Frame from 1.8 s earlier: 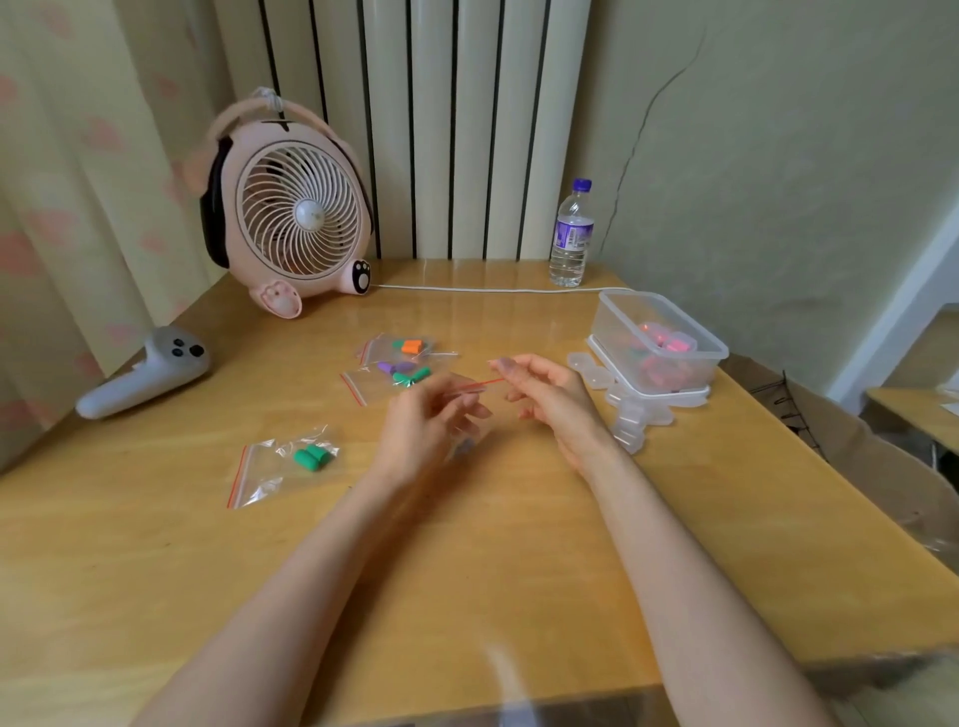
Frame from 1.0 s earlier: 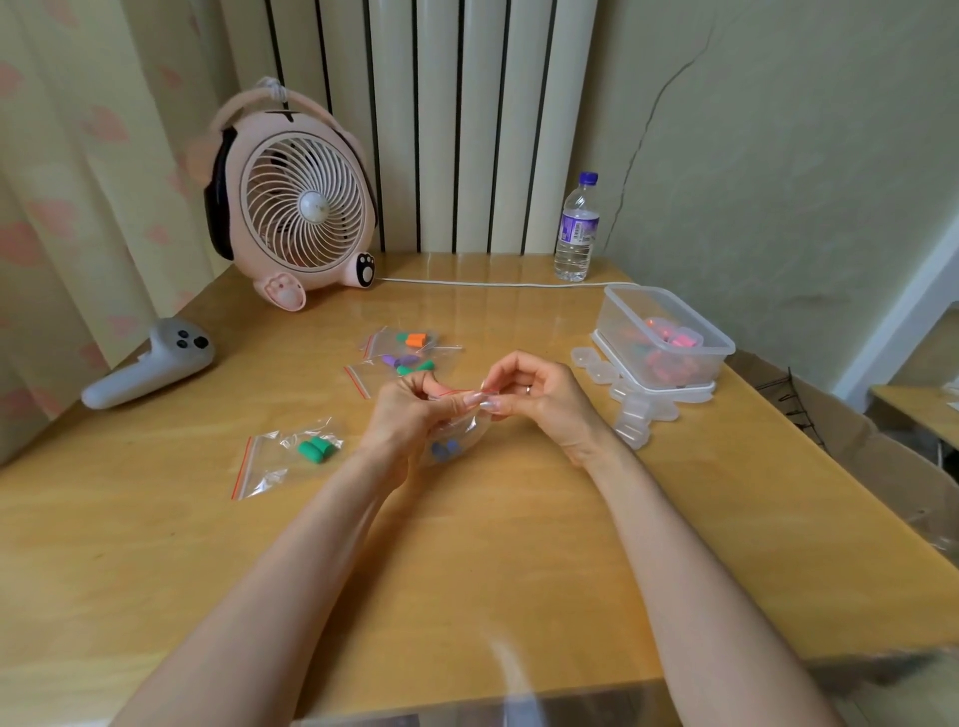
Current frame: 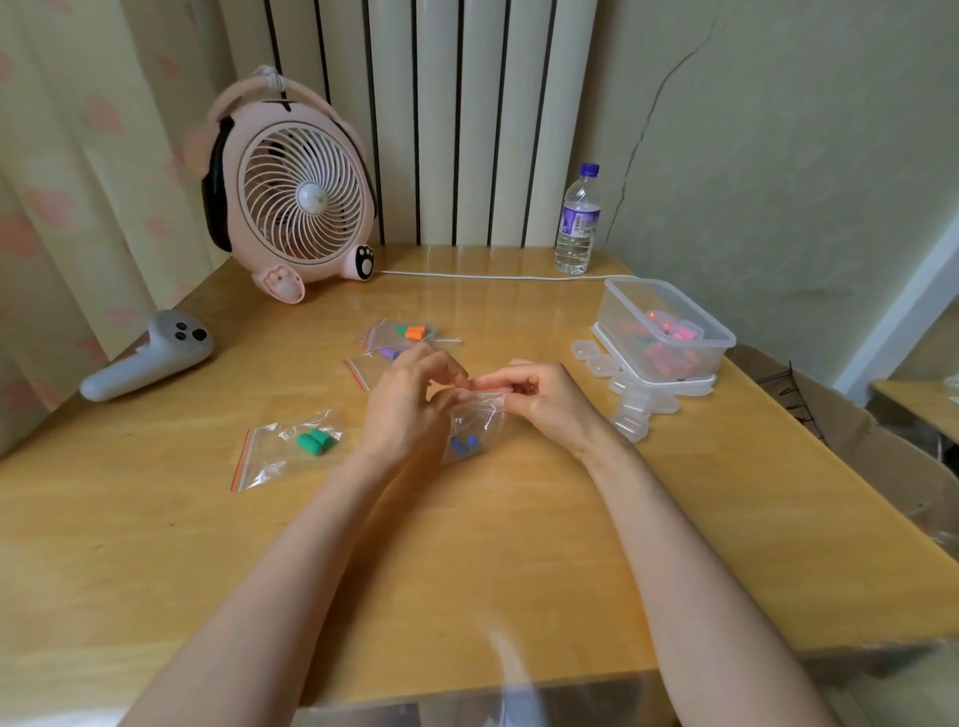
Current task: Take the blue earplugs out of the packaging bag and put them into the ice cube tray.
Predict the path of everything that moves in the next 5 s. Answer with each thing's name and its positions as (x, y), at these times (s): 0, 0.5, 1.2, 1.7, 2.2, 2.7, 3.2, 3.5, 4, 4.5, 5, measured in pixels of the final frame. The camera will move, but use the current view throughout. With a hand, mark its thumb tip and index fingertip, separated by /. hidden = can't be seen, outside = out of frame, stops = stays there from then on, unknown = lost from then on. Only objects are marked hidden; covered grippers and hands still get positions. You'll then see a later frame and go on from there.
clear zip bag for blue earplugs: (472, 424) (471, 405) (472, 396) (476, 384) (419, 353) (395, 372) (384, 377) stops
blue foam earplug: (472, 442) (490, 428) (476, 393) (468, 389) (460, 384) (460, 384) (460, 384) (460, 384) (460, 384) (434, 388) (453, 393)
blue foam earplug: (458, 447) (480, 432) (464, 389) (454, 419) (444, 419) (444, 419) (444, 419) (444, 419) (444, 419) (444, 419) (462, 407)
small clear plastic case: (629, 424) (629, 424) (629, 424) (629, 424) (629, 424) (600, 420) (571, 415) (472, 389) (415, 372) (403, 380) (407, 383)
left hand: (469, 395)/(464, 390) (446, 368)/(433, 379) (433, 401)/(436, 419) (440, 380)/(440, 402) (391, 349)/(383, 369) (409, 371)/(394, 360) (451, 406)/(461, 393) (482, 416)/(475, 369) (431, 388)/(422, 351) (428, 387)/(398, 362) (437, 386)/(404, 373)
right hand: (496, 402)/(470, 386) (496, 400)/(495, 371) (510, 378)/(508, 355) (532, 361)/(519, 339) (539, 377)/(515, 371) (594, 403)/(574, 389) (569, 416)/(557, 397) (470, 408)/(477, 347) (479, 375)/(475, 359) (442, 403)/(445, 389) (459, 411)/(464, 396)

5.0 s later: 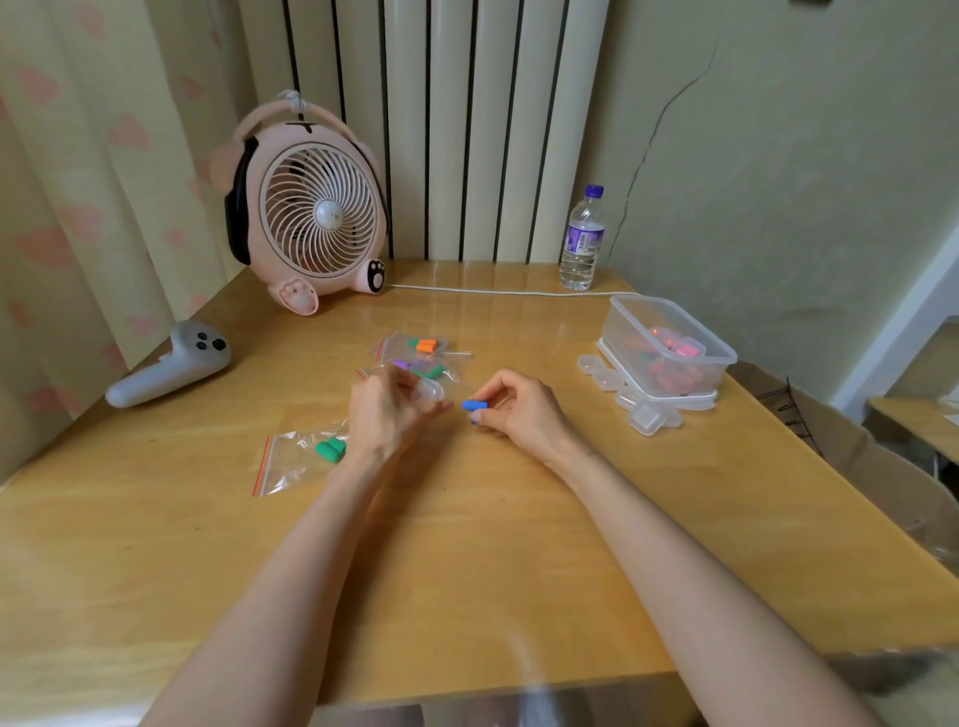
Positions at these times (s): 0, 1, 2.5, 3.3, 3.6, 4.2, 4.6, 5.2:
clear zip bag for blue earplugs: (402, 389) (402, 389) (418, 407) (568, 439) (675, 508) (689, 497) outside outside
blue foam earplug: (475, 405) (499, 399) (496, 411) (581, 428) (678, 478) (660, 375) (651, 322) (651, 322)
blue foam earplug: (474, 418) (495, 421) (493, 421) (576, 439) (670, 487) (656, 382) (649, 326) (649, 326)
small clear plastic case: (426, 394) (485, 412) (495, 415) (579, 432) (675, 481) (659, 379) (651, 324) (651, 324)
left hand: (450, 397)/(417, 385) (490, 426)/(472, 394) (431, 412)/(412, 392) (543, 430)/(540, 430) (615, 459)/(614, 461) (620, 444)/(619, 447) (720, 476)/(716, 470) (887, 565)/(896, 571)
right hand: (471, 422)/(477, 408) (498, 410)/(495, 398) (497, 411)/(520, 396) (594, 438)/(580, 410) (698, 489)/(696, 479) (679, 353)/(673, 334) (840, 516)/(840, 509) outside

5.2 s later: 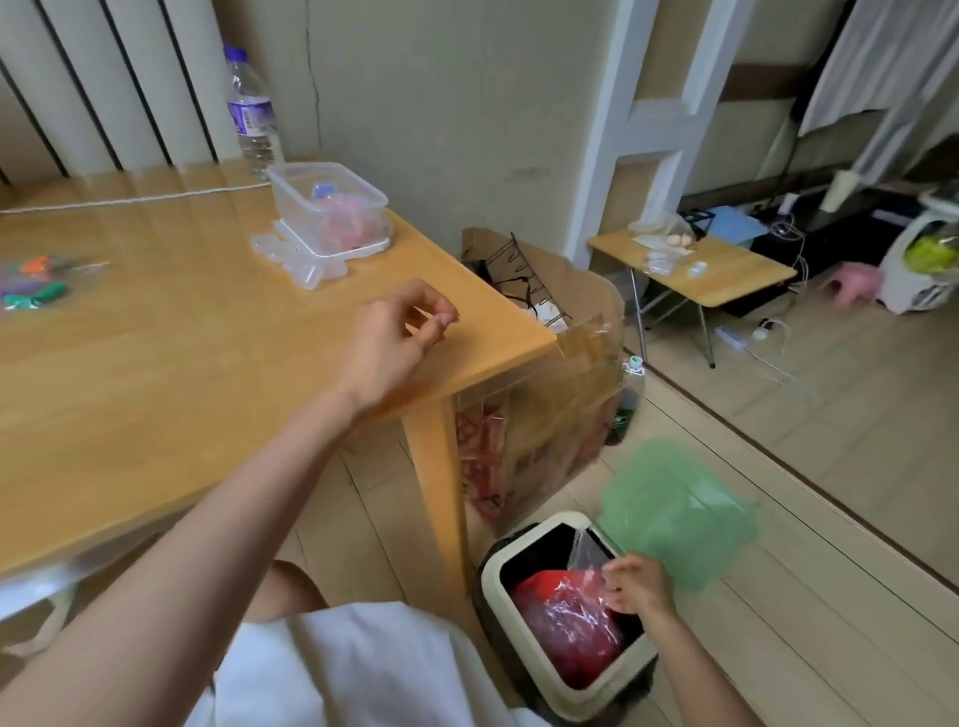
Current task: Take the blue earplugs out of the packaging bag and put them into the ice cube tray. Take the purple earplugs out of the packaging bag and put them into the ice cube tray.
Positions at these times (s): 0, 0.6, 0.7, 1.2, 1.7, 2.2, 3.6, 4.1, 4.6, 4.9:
clear zip bag for blue earplugs: (589, 577) (565, 618) (565, 618) hidden hidden hidden hidden hidden hidden hidden
clear zip bag for purple earplugs: (18, 286) (18, 286) (18, 286) (18, 286) (18, 286) (58, 297) (117, 341) (128, 341) (118, 344) (152, 336)
purple foam earplug: outside outside outside outside outside (56, 305) (85, 351) (113, 349) (98, 353) (136, 361)
purple foam earplug: (24, 286) (24, 286) (24, 286) (24, 286) (24, 286) (70, 295) (62, 353) (74, 341) (30, 333) (49, 321)
zip bag with green earplugs: (27, 298) (27, 298) (27, 298) (27, 298) (27, 298) (47, 272) outside stops
left hand: (449, 315)/(454, 316) (404, 294)/(410, 295) (385, 287)/(390, 288) (221, 308)/(224, 301) (34, 325)/(13, 317) outside (98, 299)/(70, 284) (109, 302)/(90, 293) (121, 310)/(80, 302) (119, 300)/(107, 299)
right hand: (611, 586)/(606, 581) (599, 381)/(596, 364) (583, 323)/(581, 306) (334, 264)/(321, 255) (236, 276)/(228, 273) (179, 297)/(154, 287) (110, 294)/(92, 264) (137, 300)/(116, 284) (116, 290)/(126, 280) (108, 289)/(125, 284)

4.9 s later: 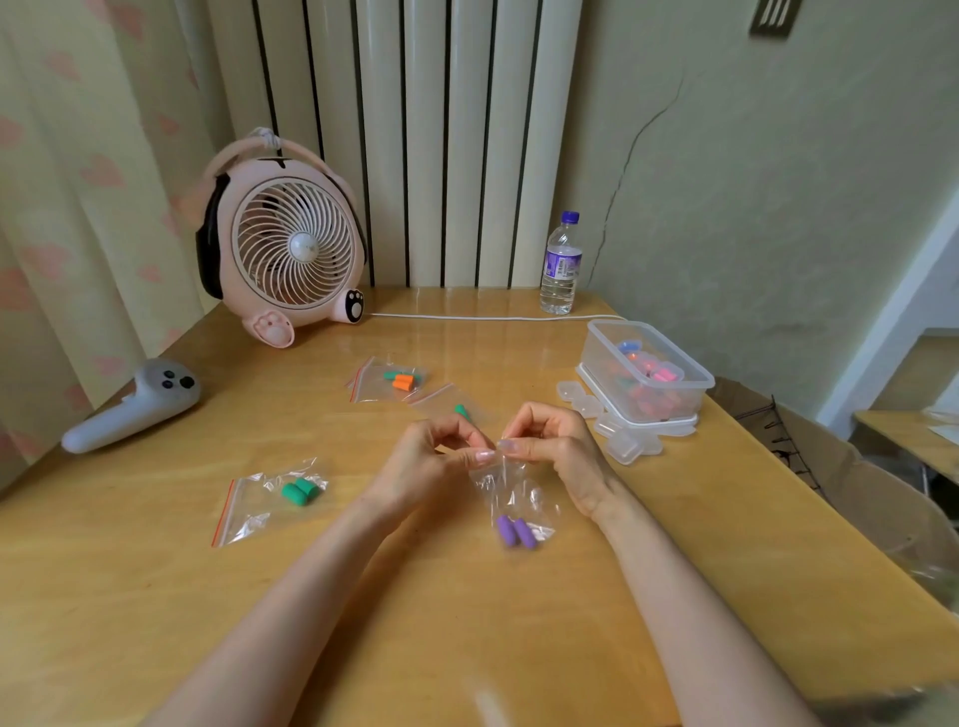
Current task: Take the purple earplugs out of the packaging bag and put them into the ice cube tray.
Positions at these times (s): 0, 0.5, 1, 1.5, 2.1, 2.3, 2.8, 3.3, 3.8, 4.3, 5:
clear zip bag for purple earplugs: (512, 499) (495, 493) (486, 451) (476, 449) (484, 444) (484, 429) (426, 421) (391, 434) stops
purple foam earplug: (506, 531) (485, 527) (496, 478) (482, 434) (463, 484) (460, 491) (454, 508) (454, 508) (454, 508) (454, 508) (465, 480)
purple foam earplug: (524, 534) (499, 532) (510, 475) (491, 442) (481, 474) (494, 496) (494, 496) (494, 496) (494, 496) (491, 501) (479, 472)
small clear plastic case: (623, 447) (623, 447) (623, 447) hidden hidden hidden hidden hidden (484, 450) (439, 430) (435, 452)
left hand: (495, 456)/(488, 455) (486, 442)/(475, 444) (440, 418)/(438, 431) (444, 456)/(444, 470) (446, 460)/(446, 473) (447, 443)/(451, 453) (383, 404)/(377, 412) (443, 432)/(453, 424) (504, 468)/(509, 422) (456, 451)/(444, 414) (447, 459)/(433, 424)
right hand: (500, 452)/(509, 447) (496, 433)/(509, 440) (517, 443)/(512, 425) (516, 431)/(510, 430) (522, 412)/(520, 414) (540, 389)/(526, 396) (599, 440)/(587, 415) (599, 443)/(581, 426) (478, 460)/(487, 393) (490, 515)/(472, 497) (464, 488)/(461, 477)

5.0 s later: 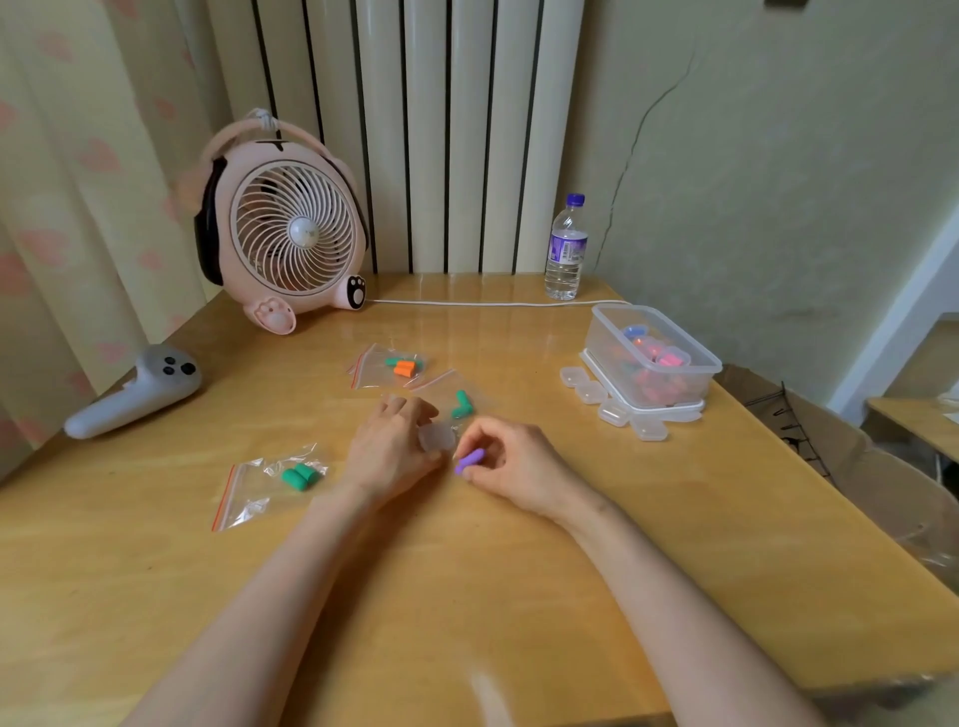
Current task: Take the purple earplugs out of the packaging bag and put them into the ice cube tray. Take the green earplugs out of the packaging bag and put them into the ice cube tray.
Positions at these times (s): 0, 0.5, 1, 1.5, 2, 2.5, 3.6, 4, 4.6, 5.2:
clear zip bag for purple earplugs: (389, 419) (389, 419) (389, 419) (389, 419) (389, 419) (414, 424) (798, 536) outside outside outside
purple foam earplug: (465, 465) (474, 453) (483, 442) (491, 431) (493, 438) (491, 437) (656, 351) stops
purple foam earplug: (475, 456) (502, 430) (508, 411) (494, 430) (493, 430) (493, 428) (658, 348) stops
small clear plastic case: (436, 438) (451, 446) (466, 428) (474, 425) (484, 427) (493, 429) (656, 350) stops
left hand: (448, 445)/(433, 409) (464, 455)/(450, 426) (486, 450)/(467, 409) (480, 435)/(463, 411) (495, 446)/(479, 411) (403, 419)/(355, 402) (721, 466)/(704, 454) (958, 657)/(955, 650) outside (603, 439)/(600, 426)
right hand: (464, 473)/(461, 462) (489, 445)/(494, 430) (493, 424)/(498, 410) (478, 441)/(478, 427) (492, 398)/(498, 398) (487, 423)/(492, 409) (755, 466)/(764, 459) outside outside (787, 448)/(776, 434)

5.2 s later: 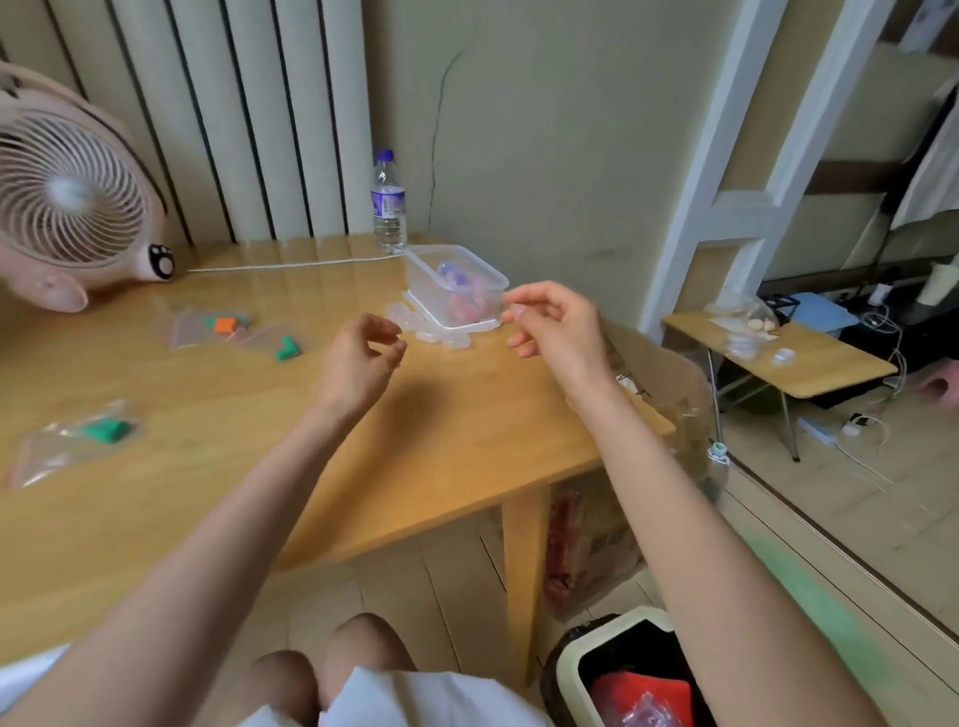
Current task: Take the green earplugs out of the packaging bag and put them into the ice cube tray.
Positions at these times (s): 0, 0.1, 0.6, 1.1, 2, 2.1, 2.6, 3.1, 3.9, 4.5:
zip bag with green earplugs: (277, 345) (277, 345) (280, 345) (282, 330) (291, 355) (301, 366) (293, 371) (284, 381) stops
left hand: (401, 342)/(398, 333) (348, 346)/(345, 339) (306, 378)/(293, 357) (255, 320)/(232, 303) (254, 306)/(251, 325) (259, 301)/(255, 310) (273, 329)/(261, 308) (277, 345)/(256, 327) (286, 351)/(279, 339) (254, 313)/(247, 327)
right hand: (516, 315)/(507, 306) (461, 316)/(447, 305) (320, 348)/(308, 341) (289, 341)/(291, 321) (298, 331)/(289, 323) (303, 327)/(302, 320) (289, 329)/(297, 323) (289, 345)/(283, 315) (301, 339)/(306, 329) (285, 339)/(290, 315)

